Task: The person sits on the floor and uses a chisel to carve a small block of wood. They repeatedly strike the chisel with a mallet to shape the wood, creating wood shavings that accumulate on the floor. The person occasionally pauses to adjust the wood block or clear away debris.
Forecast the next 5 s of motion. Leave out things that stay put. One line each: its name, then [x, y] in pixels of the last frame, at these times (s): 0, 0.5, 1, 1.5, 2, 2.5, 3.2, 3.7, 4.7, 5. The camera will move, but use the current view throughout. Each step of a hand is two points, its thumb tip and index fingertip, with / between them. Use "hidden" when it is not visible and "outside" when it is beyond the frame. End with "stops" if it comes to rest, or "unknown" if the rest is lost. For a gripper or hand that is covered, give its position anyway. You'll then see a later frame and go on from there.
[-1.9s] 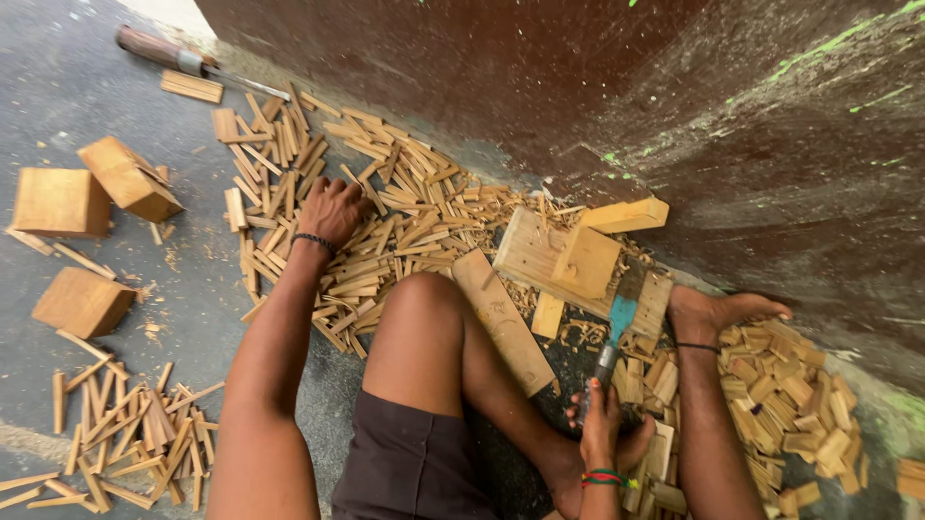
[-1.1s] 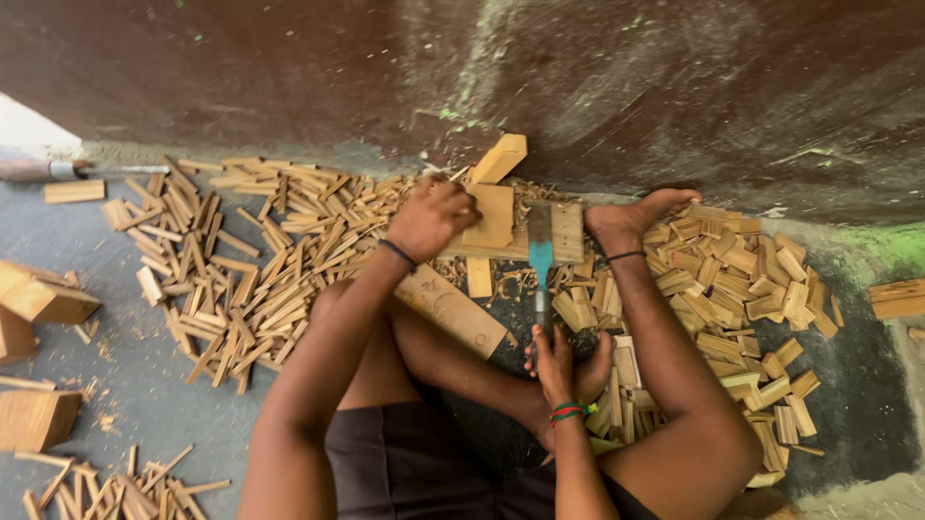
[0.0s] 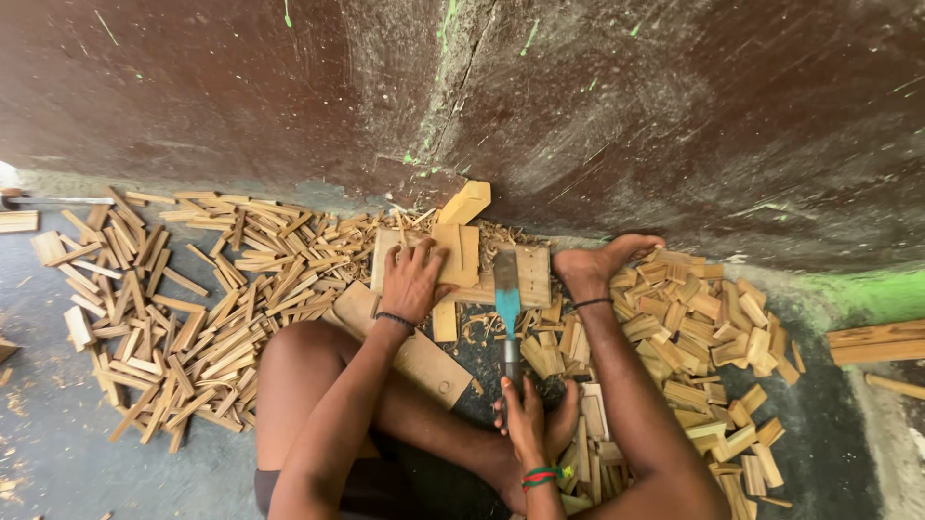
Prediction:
wide chisel with teal blade and dark handle: [510, 329] [508, 328] [503, 325] [511, 350] [490, 364] [489, 357] [473, 300] [561, 317] [536, 352] [533, 351]
thin wooden stick: hidden [434, 244] [454, 244] stops
left hand: [458, 288]/[446, 246] [456, 271]/[430, 229] [452, 274]/[438, 230] [530, 348]/[527, 304] [533, 359]/[506, 354] [531, 349]/[517, 348] [520, 283]/[514, 276] [443, 286]/[436, 273] [461, 272]/[445, 239] [456, 268]/[452, 238]
right hand: [504, 379]/[503, 381] [500, 386]/[504, 380] [495, 392]/[515, 360] [518, 421]/[531, 387] [508, 431]/[514, 396] [504, 430]/[512, 393] [474, 342]/[486, 314] [552, 385]/[567, 353] [530, 413]/[547, 387] [528, 413]/[544, 387]

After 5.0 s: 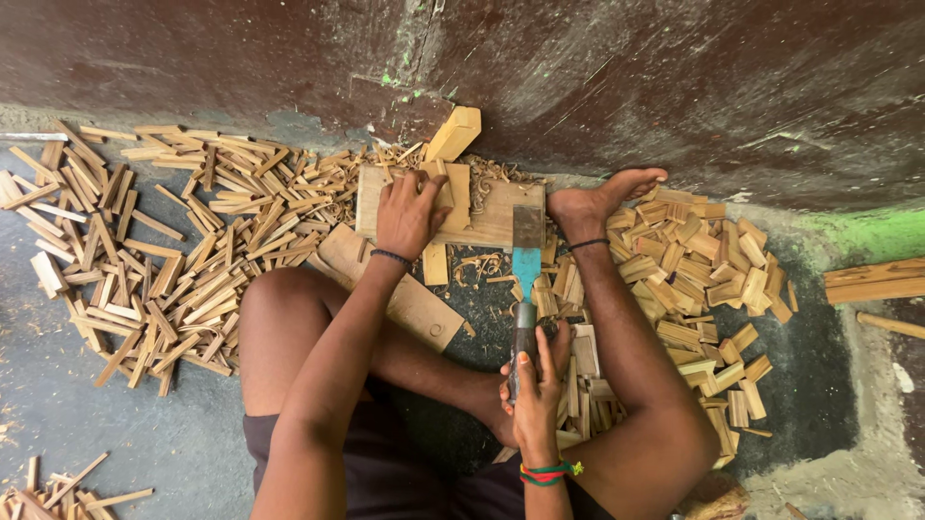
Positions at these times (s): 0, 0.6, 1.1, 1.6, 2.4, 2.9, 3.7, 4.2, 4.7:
wide chisel with teal blade and dark handle: [526, 293] [502, 299] [472, 301] [462, 304] [436, 294] [446, 293] [506, 298] [486, 301] [496, 304]
thin wooden stick: [445, 182] [438, 184] [438, 184] [438, 184] [422, 198] [392, 182] [413, 186] [426, 186] [440, 186]
left hand: [447, 208]/[442, 176] [453, 226]/[427, 178] [516, 292]/[496, 287] [504, 288]/[479, 283] [479, 279]/[457, 278] [412, 226]/[414, 222] [414, 212]/[394, 205] [451, 205]/[427, 205] [447, 200]/[414, 189]
right hand: [520, 354]/[537, 328] [505, 368]/[519, 335] [486, 369]/[494, 335] [473, 375]/[484, 336] [442, 361]/[457, 324] [451, 361]/[466, 327] [498, 360]/[515, 335] [481, 365]/[499, 337] [492, 369]/[510, 340]

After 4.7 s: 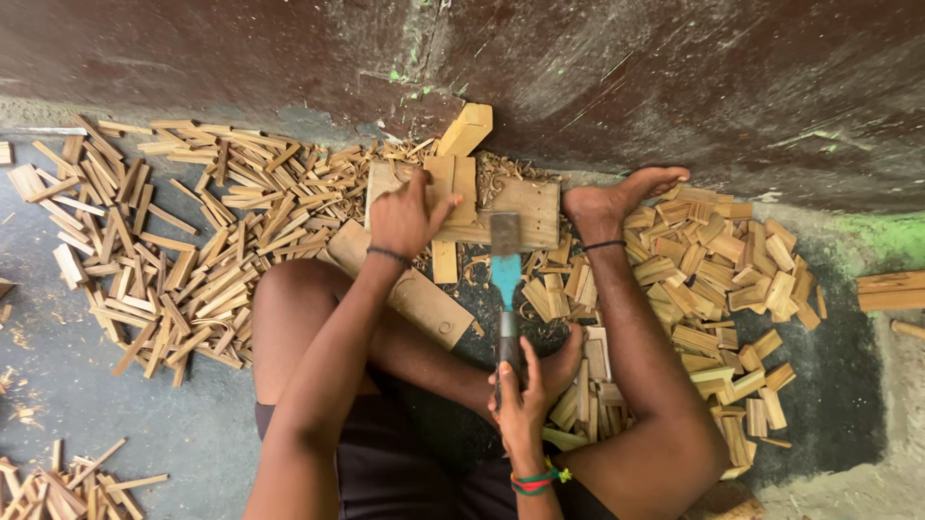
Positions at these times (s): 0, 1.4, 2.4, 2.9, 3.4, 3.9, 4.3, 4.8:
wide chisel with teal blade and dark handle: [507, 302] [489, 303] [477, 265] [478, 251] [515, 279] [507, 278] stops
left hand: [460, 196]/[427, 183] [539, 287]/[501, 286] [535, 249]/[494, 250] [516, 226]/[497, 212] [461, 217]/[461, 185] [463, 209]/[460, 190] [461, 204]/[463, 184] [464, 214]/[467, 187]
right hand: [501, 367]/[521, 338] [497, 368]/[512, 335] [468, 324]/[488, 290] [488, 296]/[495, 269] [514, 335]/[528, 309] [505, 337]/[523, 310] stops

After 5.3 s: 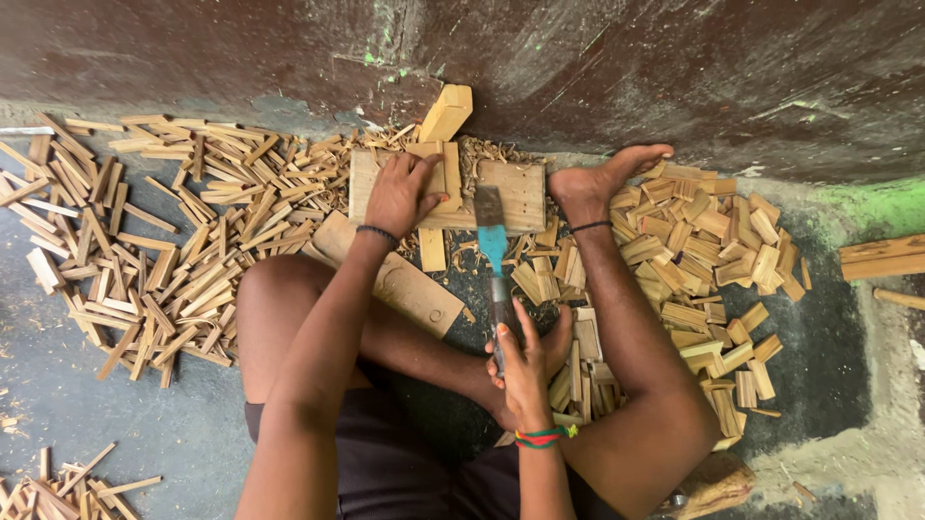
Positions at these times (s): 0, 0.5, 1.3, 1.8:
wide chisel with teal blade and dark handle: [497, 270] [494, 288] [469, 287] [462, 294]
left hand: [444, 198]/[437, 154] [533, 270]/[521, 244] [510, 266]/[487, 264] [502, 275]/[478, 270]
right hand: [501, 327]/[515, 298] [505, 353]/[516, 317] [480, 356]/[492, 317] [465, 361]/[481, 320]

